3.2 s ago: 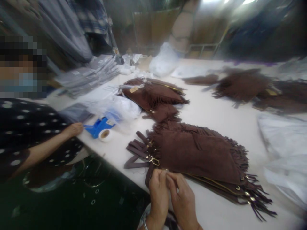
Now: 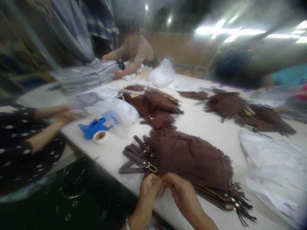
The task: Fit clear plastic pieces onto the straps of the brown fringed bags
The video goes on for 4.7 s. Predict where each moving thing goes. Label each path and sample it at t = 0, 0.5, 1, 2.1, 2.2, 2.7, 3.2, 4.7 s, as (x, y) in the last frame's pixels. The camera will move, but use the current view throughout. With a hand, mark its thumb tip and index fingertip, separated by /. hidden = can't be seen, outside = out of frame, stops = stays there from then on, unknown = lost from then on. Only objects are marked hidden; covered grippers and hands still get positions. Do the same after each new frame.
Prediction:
short clear plastic sleeve: (161, 187) hidden hidden (163, 193) (164, 191) (166, 204) (169, 211) (177, 195)
left hand: (163, 179)/(160, 183) (165, 183)/(162, 182) (165, 179)/(162, 184) (163, 182)/(163, 184) (163, 183)/(163, 185) (166, 187)/(164, 188) (170, 189)/(173, 192) (187, 182)/(183, 184)
right hand: (171, 184)/(165, 188) (171, 182)/(164, 184) (172, 182)/(161, 178) (168, 191)/(163, 188) (166, 194)/(163, 187) (170, 194)/(167, 194) (173, 197)/(170, 191) (196, 186)/(194, 170)

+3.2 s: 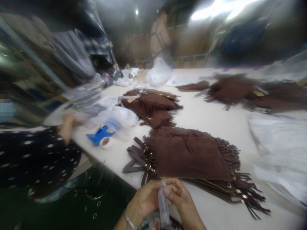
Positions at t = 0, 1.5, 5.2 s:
brown fringed bag: (190, 155) (181, 151) (199, 150)
short clear plastic sleeve: (164, 203) (169, 187) (178, 177)
left hand: (164, 182)/(167, 185) (179, 175)/(177, 177) (146, 210)/(141, 216)
right hand: (166, 189)/(165, 185) (192, 179)/(187, 163) unknown

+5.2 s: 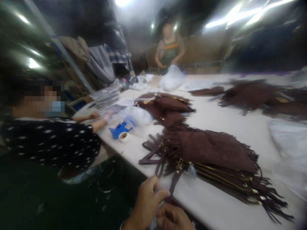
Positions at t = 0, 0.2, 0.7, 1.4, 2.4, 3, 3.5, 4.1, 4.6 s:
long clear plastic sleeve: (157, 188) (148, 189) (148, 196) (151, 193) (147, 191) (154, 193) (154, 191) (158, 194) (158, 192)
brown wrist strap with gold clasp: (174, 183) (174, 183) (163, 185) (163, 182) (165, 177) (166, 176) (168, 178) (167, 178) (164, 175)
left hand: (163, 190)/(160, 193) (152, 191)/(149, 194) (151, 195)/(148, 198) (153, 186)/(155, 192) (151, 193)/(151, 197) (155, 194)/(155, 198) (156, 194)/(155, 198) (161, 193)/(163, 193) (157, 188)/(159, 194)

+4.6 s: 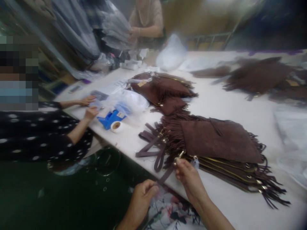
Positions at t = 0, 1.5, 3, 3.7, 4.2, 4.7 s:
long clear plastic sleeve: (159, 190) (177, 167) (182, 164) (185, 163) (184, 165) (179, 173)
brown wrist strap with gold clasp: (167, 174) (178, 165) (182, 163) (185, 162) (183, 164) (179, 173)
left hand: (158, 186)/(160, 191) (177, 157)/(180, 160) (180, 152)/(183, 153) (183, 149)/(185, 148) (185, 146)/(185, 148) (182, 157)/(180, 157)
right hand: (178, 161)/(178, 164) (183, 162)/(181, 161) (190, 157)/(185, 158) (191, 158)/(186, 159) (185, 162)/(180, 163) (187, 160)/(183, 161)

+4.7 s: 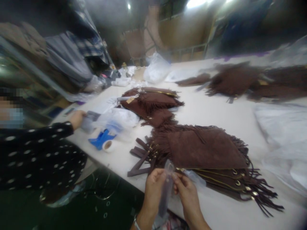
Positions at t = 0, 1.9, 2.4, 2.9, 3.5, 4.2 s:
long clear plastic sleeve: (166, 190) hidden hidden (162, 205) (156, 201) (158, 202)
brown wrist strap with gold clasp: (166, 190) hidden hidden (162, 205) (156, 201) (158, 202)
right hand: (173, 175)/(172, 175) outside unknown

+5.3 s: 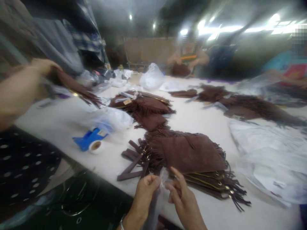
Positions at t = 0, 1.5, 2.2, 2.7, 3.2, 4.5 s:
long clear plastic sleeve: (156, 201) (160, 201) (164, 188) (164, 190) (165, 189) (161, 210)
brown wrist strap with gold clasp: (155, 203) (160, 201) hidden hidden hidden (161, 210)
left hand: (161, 179)/(161, 183) (163, 182)/(161, 183) (163, 185)/(168, 185) (162, 184)/(164, 184) (162, 184)/(165, 183) (163, 184)/(161, 186)
right hand: (172, 186)/(172, 172) (167, 185)/(163, 189) (165, 176)/(164, 184) (166, 178)/(166, 184) (167, 178)/(167, 185) (167, 180)/(166, 186)

